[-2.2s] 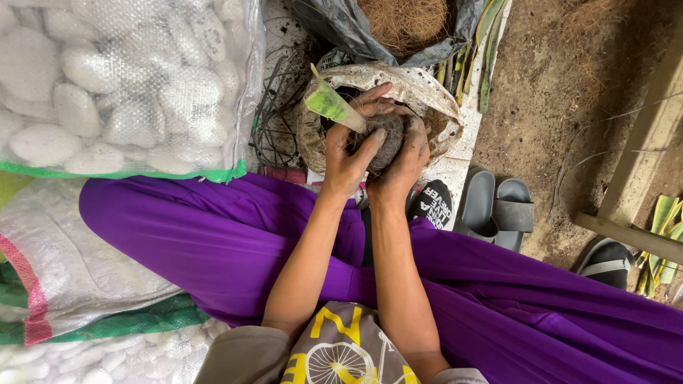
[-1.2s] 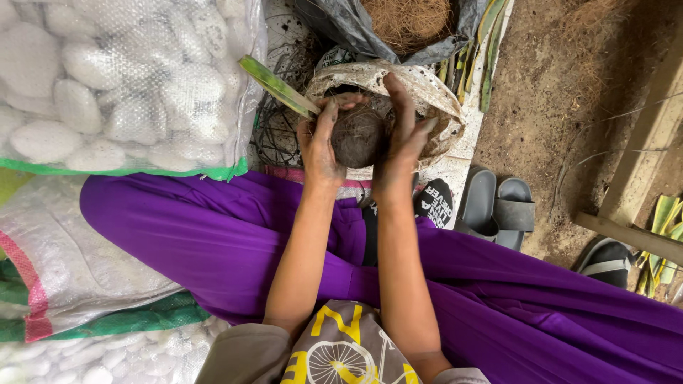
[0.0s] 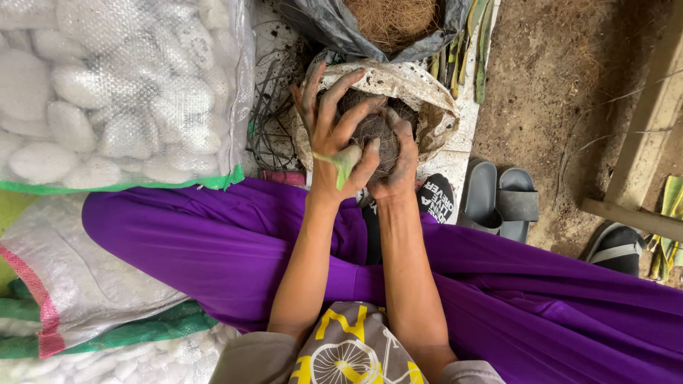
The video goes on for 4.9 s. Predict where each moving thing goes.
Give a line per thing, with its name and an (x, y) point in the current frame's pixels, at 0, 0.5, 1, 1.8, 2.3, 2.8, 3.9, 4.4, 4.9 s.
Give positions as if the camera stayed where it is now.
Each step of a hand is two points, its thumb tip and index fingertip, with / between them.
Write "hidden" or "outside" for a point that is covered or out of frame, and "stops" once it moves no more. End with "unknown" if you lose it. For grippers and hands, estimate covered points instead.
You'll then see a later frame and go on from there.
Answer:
soil ball with snake plant cutting: (374, 147) (364, 143) (366, 158) (365, 148) (369, 159) (364, 143) (362, 137) (368, 151) (372, 152)
left hand: (379, 135)/(378, 104) (357, 119)/(357, 106) (381, 151)/(377, 129) (358, 127)/(365, 107) (368, 140)/(381, 133) (349, 117)/(363, 101) (352, 116)/(354, 87) (376, 140)/(377, 125) (376, 144)/(386, 112)
right hand: (402, 120)/(380, 108) (413, 144)/(376, 111) (404, 117)/(371, 91) (407, 124)/(413, 77) (403, 117)/(374, 117) (405, 122)/(369, 102) (394, 119)/(371, 97) (420, 100)/(373, 86) (417, 119)/(368, 106)

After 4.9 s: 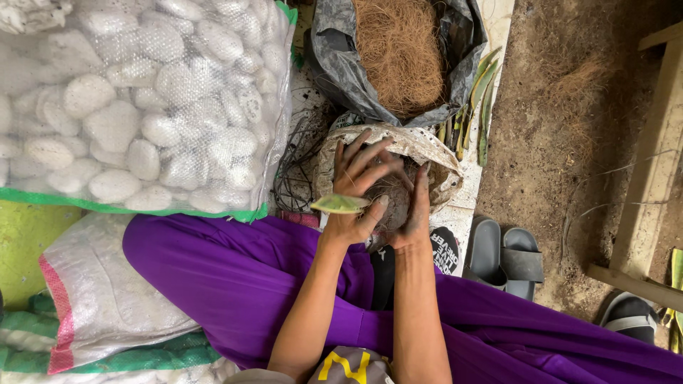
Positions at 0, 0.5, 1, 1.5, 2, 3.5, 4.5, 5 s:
soil ball with snake plant cutting: (384, 205) (382, 192) (382, 206) (387, 209) (384, 194) (383, 206) (378, 195) (373, 194)
left hand: (388, 198)/(398, 170) (368, 170)/(379, 154) (397, 199)/(397, 186) (403, 204)/(402, 193) (376, 170)/(383, 163) (381, 193)/(390, 178) (365, 170)/(366, 150) (373, 189)/(365, 165)
right hand: (426, 178)/(382, 163) (441, 186)/(395, 163) (434, 169)/(377, 149) (414, 174)/(394, 173) (419, 180)/(395, 170) (445, 182)/(398, 144) (392, 190)/(387, 170) (391, 194)/(394, 161)

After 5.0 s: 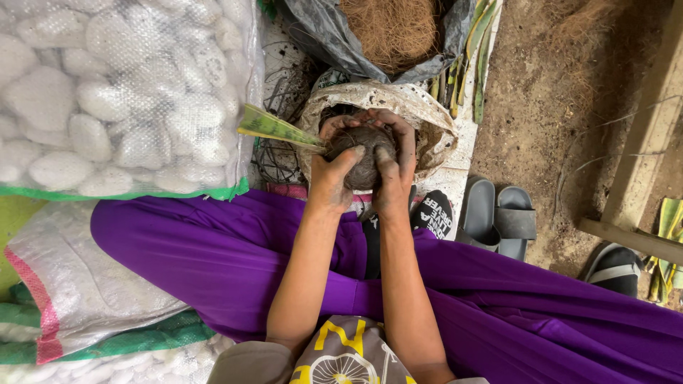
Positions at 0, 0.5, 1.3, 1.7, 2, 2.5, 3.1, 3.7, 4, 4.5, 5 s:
soil ball with snake plant cutting: (361, 157) (363, 159) (359, 158) (362, 158) (364, 155) (372, 168) (378, 176) (365, 158) (377, 165) (369, 157) (368, 164)
left hand: (361, 151)/(351, 126) (355, 139)/(360, 122) (350, 129)/(358, 117) (353, 134)/(359, 124) (354, 133)/(359, 126) (380, 154)/(382, 147) (388, 166)/(392, 161) (359, 138)/(367, 134) (378, 147)/(391, 138) (360, 135)/(345, 99) (369, 148)/(372, 134)
right hand: (380, 156)/(381, 120) (389, 152)/(380, 123) (374, 144)/(364, 138) (385, 143)/(370, 145) (377, 146)/(378, 120) (409, 138)/(383, 101) (407, 132)/(377, 136) (392, 130)/(392, 91) (429, 133)/(383, 101) (399, 137)/(375, 123) (413, 131)/(377, 101)

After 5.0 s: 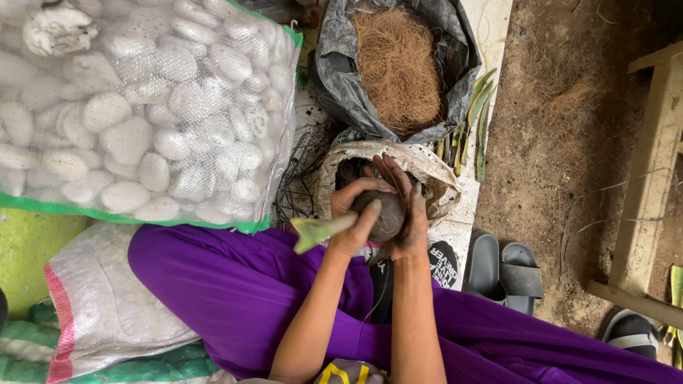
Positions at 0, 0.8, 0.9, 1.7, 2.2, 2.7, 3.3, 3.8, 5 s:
left hand: (381, 201)/(384, 188) (365, 182)/(375, 168) (370, 186)/(379, 175) (386, 204)/(390, 168) (375, 186)/(385, 173) (387, 209)/(396, 188) (371, 188)/(379, 169) (381, 203)/(388, 180) (378, 209)/(397, 180)
right hand: (421, 188)/(389, 160) (419, 198)/(385, 186) (419, 197)/(389, 170) (408, 186)/(383, 186) (439, 199)/(397, 183) (435, 190)/(389, 166) (414, 199)/(392, 170) (437, 196)/(395, 163) (424, 187)/(385, 173)

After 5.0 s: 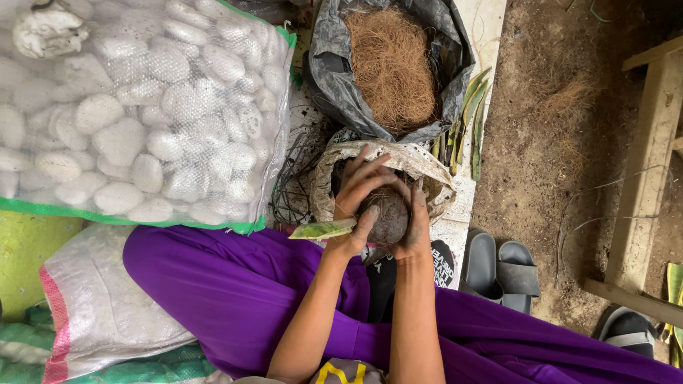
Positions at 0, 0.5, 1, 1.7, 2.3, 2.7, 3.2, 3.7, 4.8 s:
soil ball with snake plant cutting: (383, 215) (377, 207) (376, 218) (368, 205) (378, 217) (374, 209) (370, 213) (374, 219) (367, 213)
left hand: (375, 208)/(393, 179) (365, 183)/(374, 169) (380, 203)/(389, 197) (355, 179)/(365, 172) (375, 200)/(387, 173) (361, 188)/(377, 170) (355, 196)/(373, 183) (371, 202)/(369, 162) (370, 203)/(373, 183)
right hand: (420, 187)/(382, 173) (412, 194)/(385, 171) (430, 189)/(389, 159) (402, 196)/(373, 170) (403, 182)/(377, 176) (407, 207)/(380, 184) (436, 188)/(394, 156) (390, 200)/(371, 190) (385, 200)/(385, 163)

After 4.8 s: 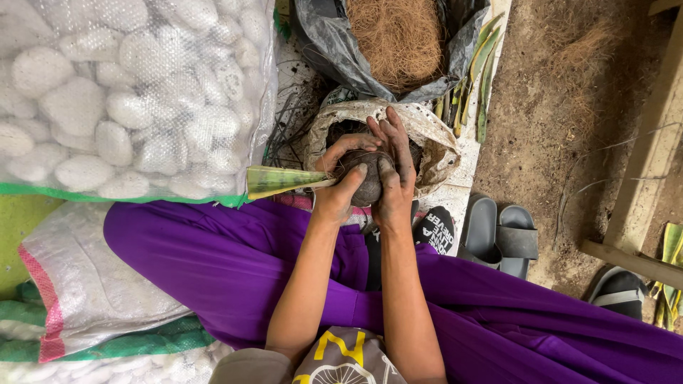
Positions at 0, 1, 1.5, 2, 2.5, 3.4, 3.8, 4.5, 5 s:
left hand: (367, 166)/(370, 145) (350, 151)/(367, 159) (346, 149)/(364, 164) (349, 151)/(362, 145) (372, 168)/(376, 157) (372, 169)/(378, 163) (373, 168)/(384, 139) (363, 159)/(360, 139) (372, 171)/(375, 165)
right hand: (382, 163)/(383, 123) (401, 160)/(389, 130) (393, 160)/(388, 126) (370, 167)/(372, 127) (406, 152)/(384, 122) (421, 148)/(381, 123) (398, 146)/(375, 147) (383, 149)/(382, 118) (418, 146)/(373, 125)

